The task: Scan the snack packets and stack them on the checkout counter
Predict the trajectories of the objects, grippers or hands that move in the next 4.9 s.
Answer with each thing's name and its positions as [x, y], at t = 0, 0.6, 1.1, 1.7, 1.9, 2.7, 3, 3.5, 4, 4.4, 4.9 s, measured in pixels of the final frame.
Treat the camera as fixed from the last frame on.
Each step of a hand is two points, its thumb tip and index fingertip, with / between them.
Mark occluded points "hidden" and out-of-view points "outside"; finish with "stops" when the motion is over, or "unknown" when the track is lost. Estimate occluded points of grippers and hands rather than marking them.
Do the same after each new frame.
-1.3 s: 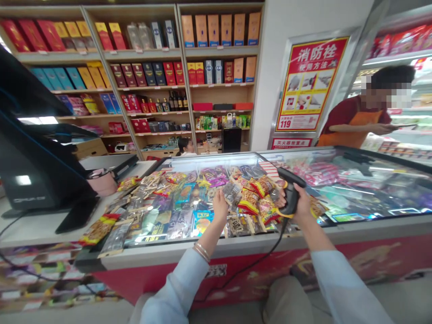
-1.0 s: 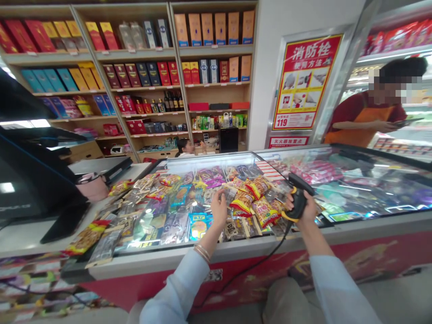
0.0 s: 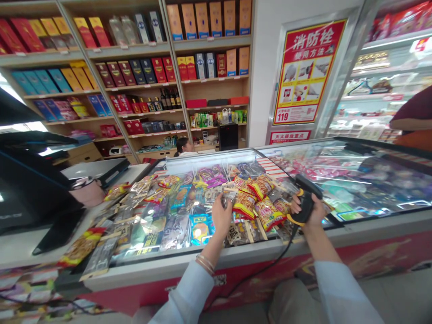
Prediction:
black and yellow barcode scanner: [306, 200] [306, 199] [312, 199] [269, 195] [235, 194] [176, 208] [170, 219] [170, 219] [169, 219] [169, 223] [167, 224]
clear dark snack packet: hidden hidden hidden hidden hidden [121, 227] [127, 227] [137, 217] [130, 218] [124, 220] [122, 221]
left hand: [229, 201]/[223, 193] [226, 200]/[223, 194] [226, 198]/[223, 193] [192, 200]/[191, 192] [161, 203]/[161, 197] [124, 224]/[117, 216] [134, 226]/[117, 218] [141, 219]/[131, 209] unknown
right hand: [311, 195]/[301, 194] [312, 195]/[302, 195] [318, 195]/[306, 194] [272, 188]/[264, 191] [237, 187]/[232, 191] [174, 199]/[172, 206] [167, 209]/[164, 217] [167, 208]/[164, 218] [167, 207]/[163, 218] [164, 211]/[160, 222] [163, 214]/[159, 225]

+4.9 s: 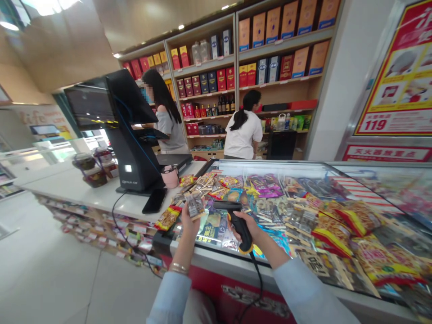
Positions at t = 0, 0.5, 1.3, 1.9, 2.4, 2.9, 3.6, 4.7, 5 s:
black and yellow barcode scanner: [237, 222] [238, 220] [238, 222] [238, 221] [238, 219] [267, 207] outside outside outside
clear dark snack packet: [195, 206] [197, 206] [197, 206] [198, 205] [198, 206] [215, 205] [308, 209] [299, 205] [297, 205]
left hand: [187, 201]/[194, 195] [191, 202]/[197, 197] [193, 200]/[198, 198] [193, 201]/[198, 198] [193, 202]/[199, 198] [209, 199]/[214, 194] [311, 213]/[305, 200] [303, 205]/[294, 200] [298, 206]/[288, 202]
right hand: [234, 212]/[229, 221] [237, 211]/[230, 216] [235, 212]/[228, 218] [236, 211]/[231, 219] [236, 209]/[230, 216] [269, 197]/[257, 201] outside outside outside

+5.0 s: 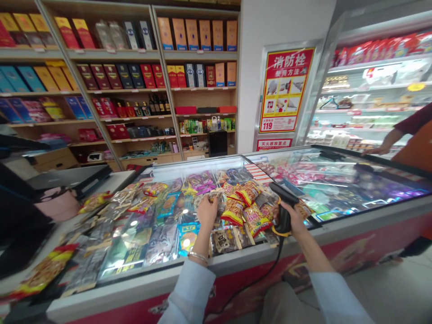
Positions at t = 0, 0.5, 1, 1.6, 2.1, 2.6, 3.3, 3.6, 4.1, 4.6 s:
black and yellow barcode scanner: [284, 210] [290, 214] [290, 214] [298, 215] [217, 214] [171, 221] [168, 223] [169, 223] [168, 225] [166, 227]
clear dark snack packet: hidden hidden hidden hidden hidden [77, 239] [95, 221] [99, 217] [111, 208] [109, 210]
left hand: [214, 197]/[210, 196] [220, 197]/[220, 193] [217, 198]/[215, 195] [198, 197]/[197, 192] [125, 220]/[129, 215] [79, 243]/[78, 235] [90, 232]/[89, 235] [76, 226]/[81, 225] [103, 217]/[98, 218] [114, 220]/[106, 215]
right hand: [279, 202]/[278, 203] [288, 204]/[284, 207] [288, 206]/[284, 209] [294, 207]/[289, 207] [211, 208]/[214, 207] [160, 216]/[167, 218] [159, 216]/[163, 223] [160, 216]/[163, 219] [159, 216]/[161, 220] [156, 218]/[159, 221]

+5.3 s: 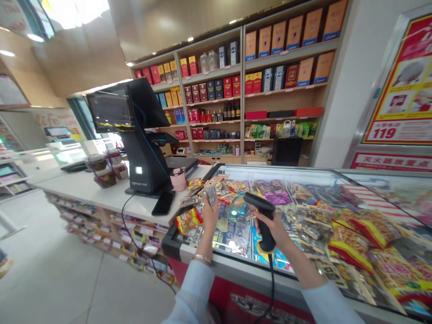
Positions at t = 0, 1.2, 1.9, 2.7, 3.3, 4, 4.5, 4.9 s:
black and yellow barcode scanner: [263, 222] [310, 215] outside outside outside [294, 222] [257, 219] [250, 222]
clear dark snack packet: [211, 194] [224, 188] [317, 209] [322, 211] [317, 212] stops
left hand: [215, 200]/[206, 194] [233, 197]/[224, 188] [329, 216]/[321, 205] [326, 213]/[320, 205] [311, 209]/[306, 200] [217, 201]/[217, 194] [199, 207]/[196, 203] [205, 209]/[196, 208]
right hand: [253, 212]/[255, 218] [294, 208]/[301, 221] outside outside outside [287, 212]/[286, 215] [249, 210]/[250, 213] [243, 213]/[244, 218]

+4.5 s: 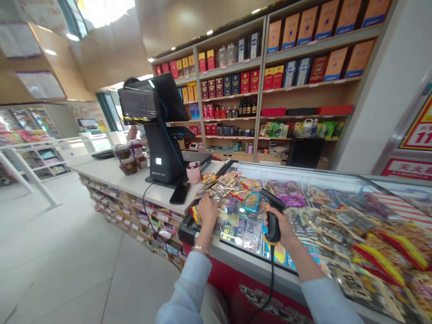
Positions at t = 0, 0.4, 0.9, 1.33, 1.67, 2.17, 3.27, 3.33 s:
black and yellow barcode scanner: [273, 217] [265, 219] [266, 218] [267, 220] [267, 220] [265, 224] [299, 223] [313, 221]
clear dark snack packet: hidden [206, 195] [213, 196] [217, 192] [218, 193] [220, 195] [213, 191] [213, 189]
left hand: [214, 200]/[210, 195] [219, 202]/[210, 201] [222, 202]/[214, 197] [221, 197]/[219, 193] [219, 197]/[213, 192] [224, 199]/[216, 189] [220, 194]/[206, 183] [220, 193]/[205, 182]
right hand: [266, 207]/[265, 211] [259, 209]/[259, 214] [260, 210]/[261, 214] [260, 209]/[260, 213] [259, 211]/[258, 215] [255, 215]/[256, 220] [289, 210]/[287, 213] [303, 211]/[301, 214]

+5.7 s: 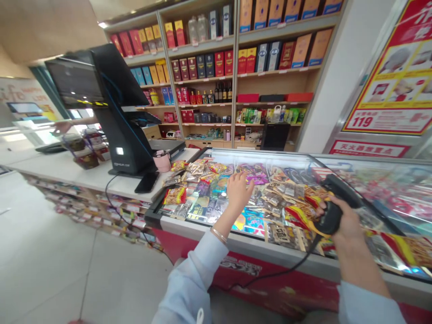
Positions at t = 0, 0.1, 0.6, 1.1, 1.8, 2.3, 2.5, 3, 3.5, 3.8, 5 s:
black and yellow barcode scanner: [334, 207] [314, 203] [241, 193] [220, 199] [219, 199] [216, 199] [217, 199] [215, 200] [220, 198] [257, 195] [385, 226]
yellow and red snack bag: [175, 196] [175, 196] [175, 196] [176, 196] [179, 192] [185, 178] [183, 175] [181, 174] [188, 179] [221, 176] [302, 186]
left hand: [252, 180]/[248, 172] [240, 180]/[237, 172] [191, 185]/[190, 179] [179, 194]/[164, 192] [184, 194]/[172, 184] [185, 186]/[183, 168] [184, 185]/[184, 166] [183, 184]/[185, 165] [189, 188]/[189, 171] [221, 186]/[222, 168] [308, 191]/[301, 178]
right hand: [326, 197]/[329, 199] [306, 193]/[307, 196] [235, 185]/[237, 189] [214, 192]/[215, 195] [214, 191]/[214, 195] [209, 192]/[211, 198] [209, 192]/[211, 197] [209, 192]/[212, 200] [214, 190]/[215, 195] [252, 185]/[251, 189] [379, 211]/[379, 218]

